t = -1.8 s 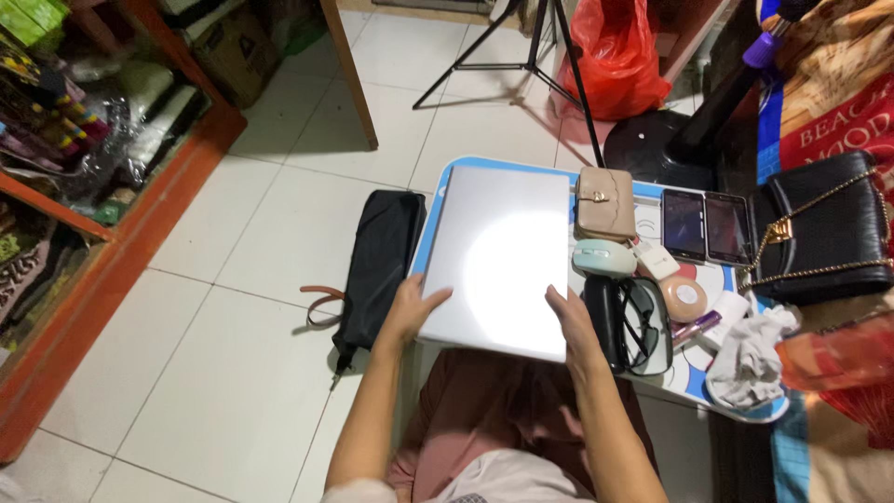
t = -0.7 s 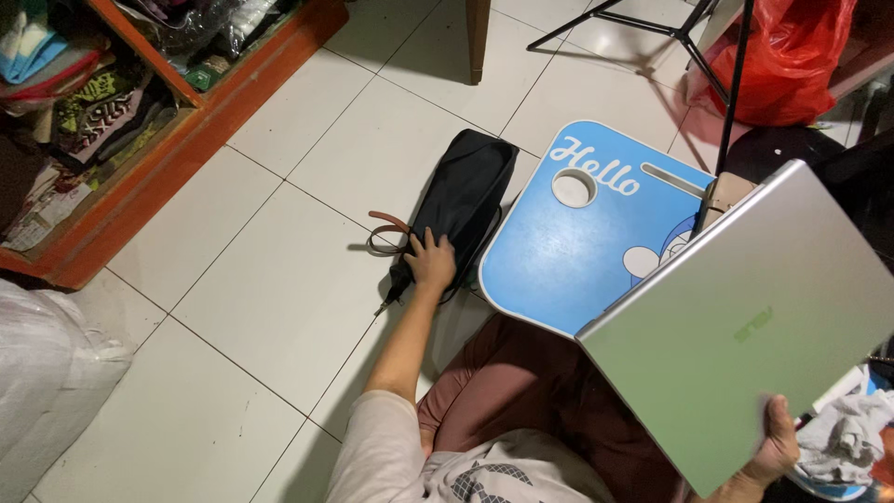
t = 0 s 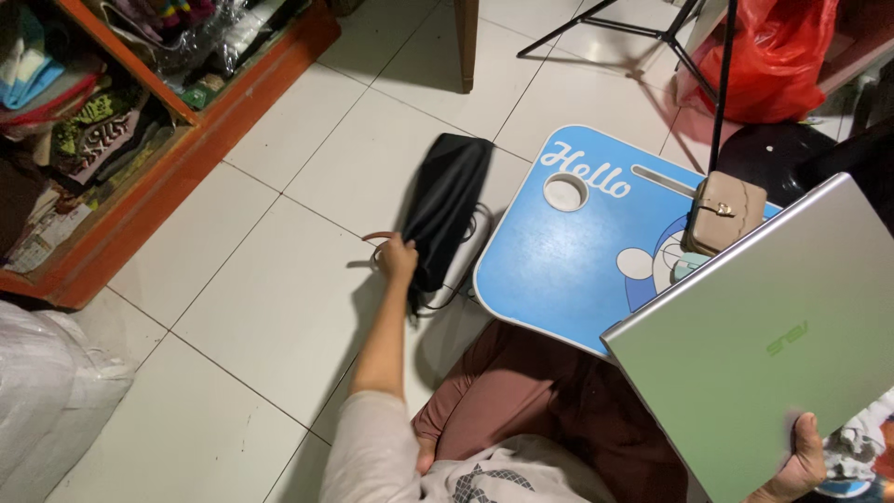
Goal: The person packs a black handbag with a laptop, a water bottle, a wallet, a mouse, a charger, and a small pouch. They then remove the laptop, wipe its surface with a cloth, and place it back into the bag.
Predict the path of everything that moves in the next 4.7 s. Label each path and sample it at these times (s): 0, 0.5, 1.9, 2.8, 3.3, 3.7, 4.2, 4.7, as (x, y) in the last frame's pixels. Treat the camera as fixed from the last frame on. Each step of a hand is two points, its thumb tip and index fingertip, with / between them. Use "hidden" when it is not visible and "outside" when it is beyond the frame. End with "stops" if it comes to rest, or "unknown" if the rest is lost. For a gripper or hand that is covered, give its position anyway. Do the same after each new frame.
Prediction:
silver ASUS laptop: (779, 340) (786, 347) (798, 383) (783, 383) (795, 378) (784, 368) (823, 393) (878, 430)
black tote bag with brown straps: (441, 212) (379, 123) (563, 248) (554, 242) (548, 238) (547, 240) (584, 245) (568, 238)
left hand: (414, 240)/(401, 236) (414, 226)/(410, 230) (557, 232)/(545, 209) (488, 244)/(438, 221) (468, 254)/(421, 252) (457, 259)/(441, 249) (586, 274)/(609, 268) (712, 371)/(729, 350)
right hand: (806, 423)/(789, 396) (806, 431)/(795, 401) (814, 470)/(819, 436) (800, 470)/(808, 446) (816, 470)/(809, 445) (802, 457)/(802, 438) (836, 495)/(817, 472) outside

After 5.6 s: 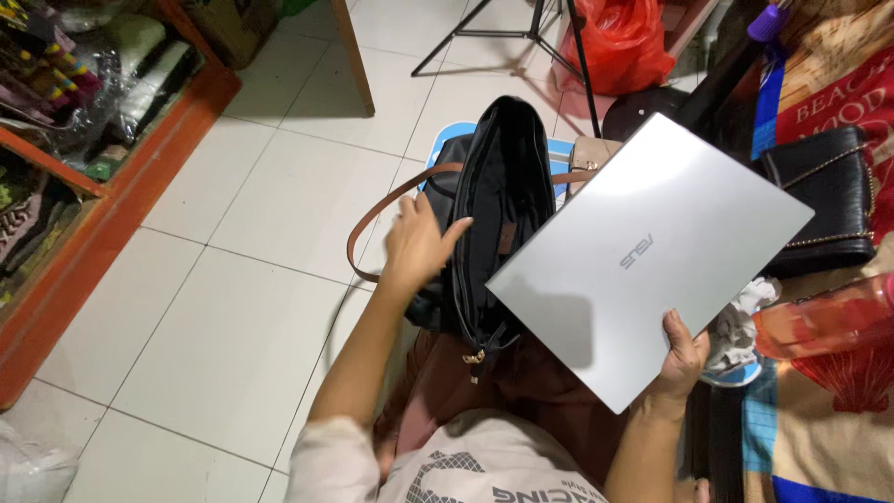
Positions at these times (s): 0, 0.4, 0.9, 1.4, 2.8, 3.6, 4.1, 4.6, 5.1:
silver ASUS laptop: (645, 257) (716, 271) (729, 281) (720, 279) (672, 250) (639, 247) (605, 230) (565, 223) (548, 230)
black tote bag with brown straps: (482, 224) (499, 197) (468, 241) (448, 244) (463, 239) (458, 241) (459, 225) (477, 222) (474, 223)
left hand: (466, 226)/(422, 209) (461, 151)/(457, 151) (507, 146)/(511, 117) (520, 161)/(533, 153) (516, 161)/(542, 113) (531, 174)/(563, 129) (502, 237)/(514, 181) (516, 235)/(527, 177) (503, 209)/(524, 186)
right hand: (674, 314)/(664, 299) (694, 316)/(695, 290) (649, 296)/(644, 273) (642, 301)/(636, 277) (611, 287)/(613, 261) (588, 282)/(589, 261) (554, 252)/(555, 236) (509, 239)/(511, 221) (502, 240)/(506, 227)

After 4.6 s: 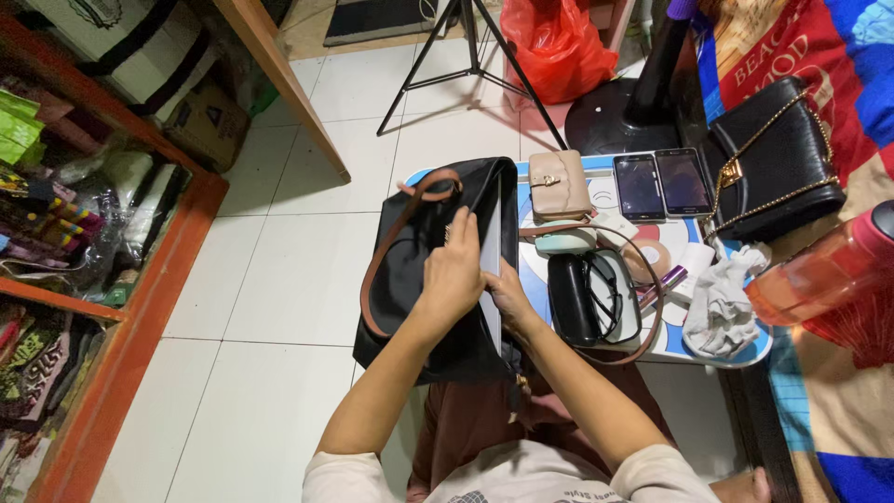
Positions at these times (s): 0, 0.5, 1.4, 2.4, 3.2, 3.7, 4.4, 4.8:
open black glasses case with glasses: (592, 296) (592, 296) (579, 282) (532, 242) hidden hidden hidden hidden
beige wallet with gold clasp: (559, 184) (559, 184) (559, 184) (559, 184) (559, 184) (559, 184) (550, 161) (628, 88)
left hand: (474, 269)/(466, 214) (454, 249)/(468, 222) (466, 264)/(474, 230) (448, 248)/(451, 216) (461, 254)/(462, 219) (467, 258)/(470, 222) (476, 280)/(470, 239) (448, 271)/(443, 228)
right hand: (475, 271)/(475, 252) (473, 271)/(475, 257) (590, 308)/(621, 279) (537, 267)/(547, 240) (471, 238)/(486, 211) (475, 217)/(487, 196) (544, 189)/(576, 168) (613, 121)/(657, 105)

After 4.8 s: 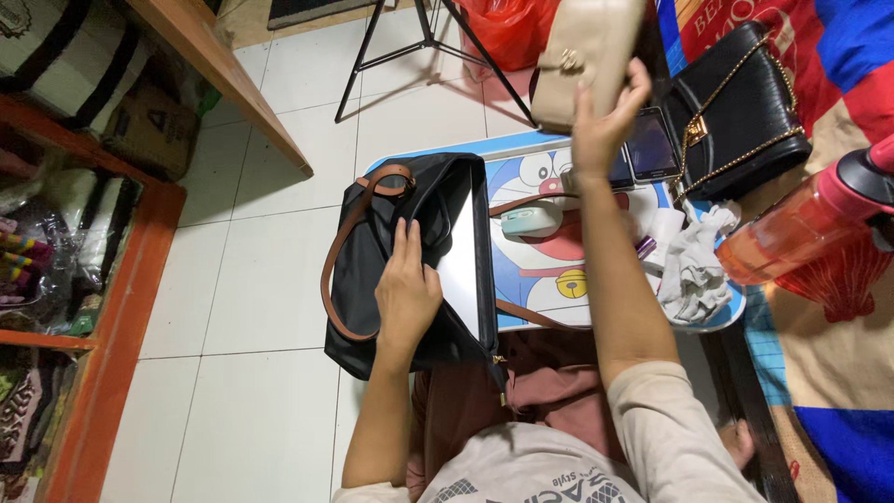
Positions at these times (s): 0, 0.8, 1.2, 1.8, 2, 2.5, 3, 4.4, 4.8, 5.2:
beige wallet with gold clasp: (587, 59) (468, 203) (453, 198) (458, 193) (454, 211) stops
mint green computer mouse: (531, 219) (531, 219) (531, 219) (531, 219) (531, 219) (517, 225) (510, 214) (459, 182) (459, 182) hidden
white charger plug: (570, 189) (570, 189) (570, 189) (570, 189) (570, 189) (570, 189) (570, 189) (577, 169) (497, 180) (461, 181)
left hand: (422, 268)/(411, 223) (435, 258)/(425, 211) (440, 254)/(432, 210) (447, 261)/(443, 214) (445, 261)/(445, 215) (475, 297)/(440, 284) (452, 285)/(442, 305) (440, 281)/(431, 308) stops
right hand: (581, 84)/(626, 62) (458, 210)/(480, 183) (434, 214)/(457, 180) (437, 200)/(448, 173) (481, 208)/(497, 183) (513, 248)/(527, 204) (500, 234)/(522, 203) (568, 167)/(588, 155) (507, 180)/(515, 163) (438, 207)/(437, 172)

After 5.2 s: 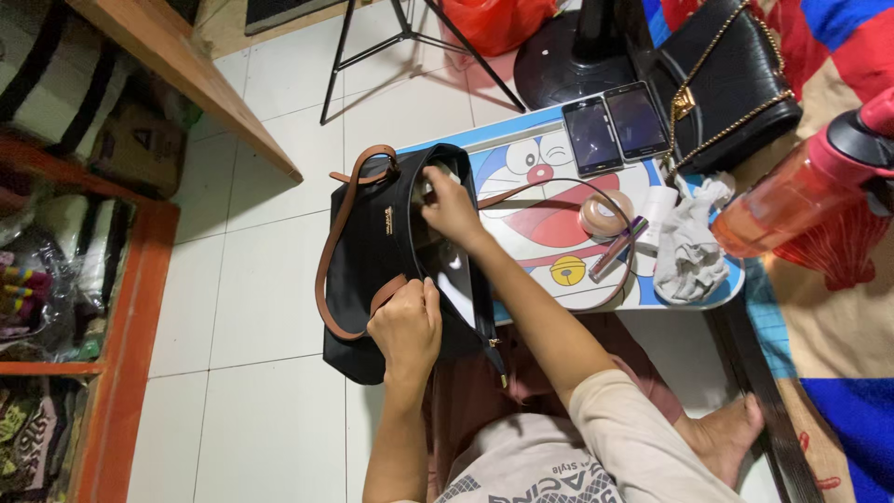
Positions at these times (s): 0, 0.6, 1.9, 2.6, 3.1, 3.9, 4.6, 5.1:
purple lip gloss tube: (617, 249) (617, 249) (632, 232) (644, 173) (597, 165) (433, 256) (434, 269) (435, 277)
round peach powder compact: (606, 214) (606, 214) (606, 214) (606, 214) (580, 202) (446, 281) hidden hidden
crumpled white cloth: (690, 245) (690, 245) (690, 245) (690, 245) (690, 245) (690, 245) (690, 245) (697, 214)
right hand: (427, 204)/(422, 169) (428, 207)/(439, 170) (600, 243)/(627, 213) (635, 207)/(630, 178) (564, 240)/(587, 177) (438, 311)/(431, 265) (449, 295)/(429, 260) (647, 244)/(662, 217)

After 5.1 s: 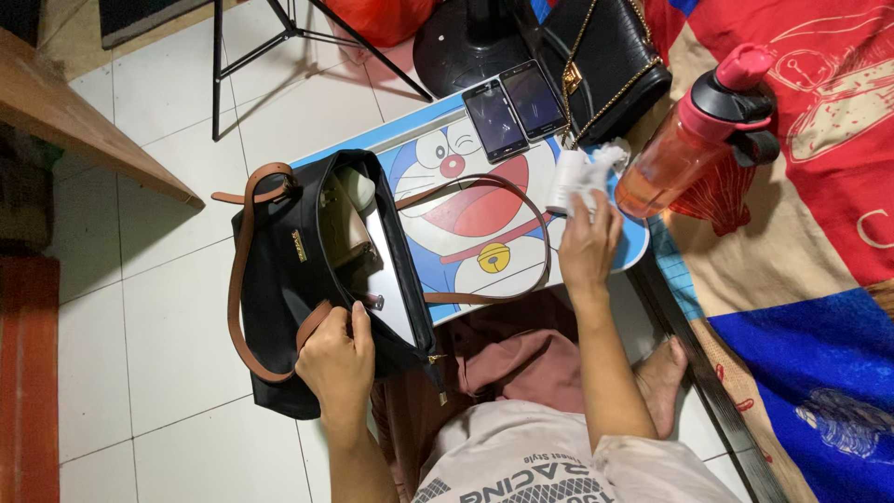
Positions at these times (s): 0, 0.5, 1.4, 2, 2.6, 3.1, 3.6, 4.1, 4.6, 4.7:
black tote bag with brown straps: (332, 277) (331, 281) (327, 281) (327, 285) (313, 294) (311, 294) (320, 291) stops
red lipstick tube: (556, 212) (556, 212) (479, 269) (365, 316) hidden hidden hidden hidden hidden hidden
small white bottle: (566, 179) (566, 179) (566, 179) (566, 179) (483, 186) hidden hidden hidden hidden hidden
crumpled white cloth: (601, 189) (593, 188) (596, 213) stops
left hand: (355, 304)/(353, 330) (353, 305)/(352, 333) (344, 316)/(343, 347) (347, 317)/(345, 341) (348, 315)/(346, 341) (346, 316)/(346, 342) (350, 315)/(348, 343) (350, 319)/(350, 348) (344, 320)/(346, 344) (342, 319)/(343, 344)
right hand: (564, 223)/(572, 196) (567, 226)/(574, 209) (472, 270)/(467, 259) (413, 271)/(412, 261) (506, 190)/(524, 162) (348, 308)/(337, 288) (397, 245)/(395, 231) (471, 158)/(494, 124) (473, 163)/(511, 127) (479, 154)/(510, 126)

